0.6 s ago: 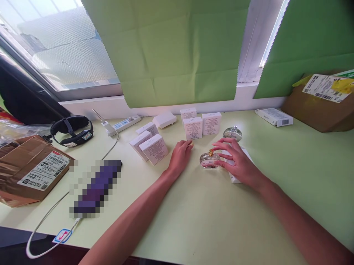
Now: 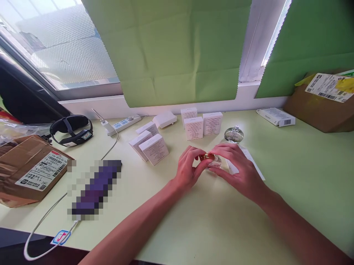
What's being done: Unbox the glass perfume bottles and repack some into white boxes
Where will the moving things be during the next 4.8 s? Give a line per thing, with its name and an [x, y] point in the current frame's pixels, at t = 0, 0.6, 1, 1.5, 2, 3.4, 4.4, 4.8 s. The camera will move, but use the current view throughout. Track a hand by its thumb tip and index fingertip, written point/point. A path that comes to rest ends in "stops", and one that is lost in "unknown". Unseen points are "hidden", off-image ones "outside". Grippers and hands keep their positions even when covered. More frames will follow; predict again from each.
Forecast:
gold perfume cap: [204, 157] [226, 146] [216, 154] [215, 157] [216, 158] [203, 142] stops
round glass perfume bottle: [213, 163] [211, 162] [212, 164] [212, 165] [213, 165] [202, 151] stops
white perfume box with printed text: [245, 163] [245, 163] [245, 163] [245, 163] [245, 163] [238, 172] [245, 169] [246, 182]
plain white box insert: [165, 119] [165, 119] [165, 119] [165, 119] [165, 119] [165, 119] [167, 117] [166, 100]
left hand: [209, 161]/[206, 156] [215, 166]/[212, 147] [217, 168]/[214, 147] [214, 169]/[213, 145] [215, 169]/[217, 149] [202, 155]/[197, 140] [167, 123]/[160, 111] [163, 111]/[154, 97]
right hand: [214, 170]/[210, 154] [231, 150]/[225, 141] [220, 158]/[215, 149] [224, 158]/[214, 154] [223, 157]/[214, 157] [228, 158]/[225, 157] [236, 152]/[233, 133] [233, 161]/[227, 145]

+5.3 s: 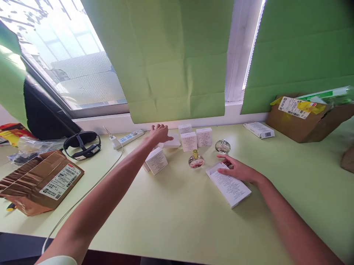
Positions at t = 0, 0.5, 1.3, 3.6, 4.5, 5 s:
gold perfume cap: [195, 154] [198, 153] [219, 136] hidden [200, 147] [197, 154]
round glass perfume bottle: [196, 162] [197, 161] [218, 149] hidden [201, 155] [204, 155]
white perfume box with printed text: [230, 185] [230, 185] [229, 192] [202, 165] stops
left hand: [174, 139]/[168, 131] [198, 162]/[195, 164] [218, 185]/[215, 180] [201, 165]/[194, 152] [201, 166]/[196, 153] [200, 163]/[199, 157]
right hand: [219, 168]/[217, 157] [216, 163]/[214, 154] [221, 148]/[220, 147] unknown

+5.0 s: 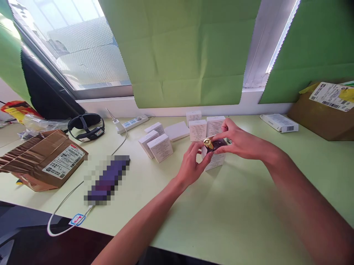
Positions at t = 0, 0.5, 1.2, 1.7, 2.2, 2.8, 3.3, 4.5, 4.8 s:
gold perfume cap: [208, 144] [207, 145] [207, 147] hidden hidden hidden hidden [213, 148] [213, 150]
right hand: [214, 150]/[208, 143] [217, 142]/[219, 139] [216, 151]/[210, 145] [215, 152]/[216, 150] [222, 152]/[213, 143] [216, 150]/[209, 145] [216, 149]/[209, 144] [226, 146]/[214, 141] [226, 147]/[213, 140]

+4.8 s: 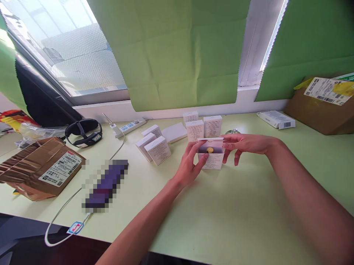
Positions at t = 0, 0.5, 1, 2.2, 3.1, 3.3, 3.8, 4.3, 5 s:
left hand: [206, 157]/[206, 142] [204, 158]/[207, 148] [205, 156]/[205, 142] [200, 152]/[204, 150] [200, 151]/[205, 147] [199, 150]/[206, 148] [199, 151]/[207, 147] [202, 151]/[210, 148] [201, 152]/[206, 145]
right hand: [223, 147]/[210, 140] [222, 146]/[211, 142] [221, 148]/[207, 144] [218, 150]/[207, 145] [214, 145]/[206, 145] [214, 149]/[206, 149] [213, 148]/[206, 150] [213, 150]/[207, 151] [215, 151]/[206, 149]

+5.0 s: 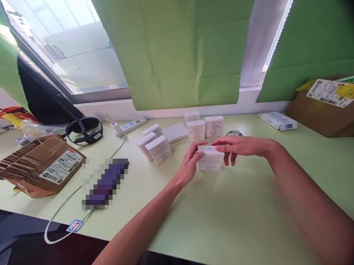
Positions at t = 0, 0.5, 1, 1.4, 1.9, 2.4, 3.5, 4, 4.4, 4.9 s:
white perfume box with printed text: [211, 159] [211, 159] [211, 159] [211, 159] [210, 160] [210, 159] [235, 119] stops
white box with green flower picture: [278, 121] [278, 121] [278, 121] [278, 121] [278, 121] [278, 121] [278, 121] [273, 119] [293, 104] [216, 156]
left hand: [202, 152]/[207, 145] [203, 152]/[208, 145] [201, 150]/[205, 141] [202, 151]/[207, 144] [201, 151]/[206, 144] [200, 150]/[207, 148] [203, 152]/[209, 151] [204, 152]/[210, 153] [203, 152]/[209, 151] [200, 148]/[203, 144]
right hand: [217, 151]/[208, 149] [218, 156]/[205, 147] [218, 151]/[209, 142] [214, 154]/[207, 147] [214, 151]/[207, 146] [214, 154]/[211, 148] [237, 115]/[239, 112] [270, 120]/[288, 113] [305, 106]/[309, 107] [232, 151]/[217, 157]

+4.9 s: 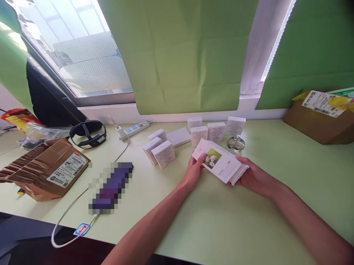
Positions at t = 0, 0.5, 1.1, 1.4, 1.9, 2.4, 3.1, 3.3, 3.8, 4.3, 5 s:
plain white box insert: [179, 137] [179, 137] [179, 137] [179, 137] [179, 137] [179, 137] [179, 137] [179, 137] [179, 137] [181, 137] [181, 93]
white box with green flower picture: [219, 161] [214, 165] [213, 166] [213, 166] [213, 167] [213, 166] [215, 167] [215, 167] [219, 170] [220, 176] [220, 176]
left hand: [204, 154]/[206, 149] [205, 153]/[206, 153] [204, 154]/[206, 154] [205, 154]/[207, 155] [206, 155]/[209, 156] [206, 155]/[210, 159] [207, 155]/[211, 159] [209, 156]/[214, 163] [215, 161]/[211, 159] [185, 145]/[184, 128] [184, 114]/[178, 82]
right hand: [235, 157]/[219, 162] [233, 176]/[224, 160] [229, 180]/[223, 165] [228, 180]/[223, 166] [227, 180]/[219, 168] [222, 187]/[219, 166] [227, 180]/[219, 165] [228, 180]/[221, 158] [228, 180]/[225, 153] [228, 172]/[222, 163] [241, 155]/[229, 158]

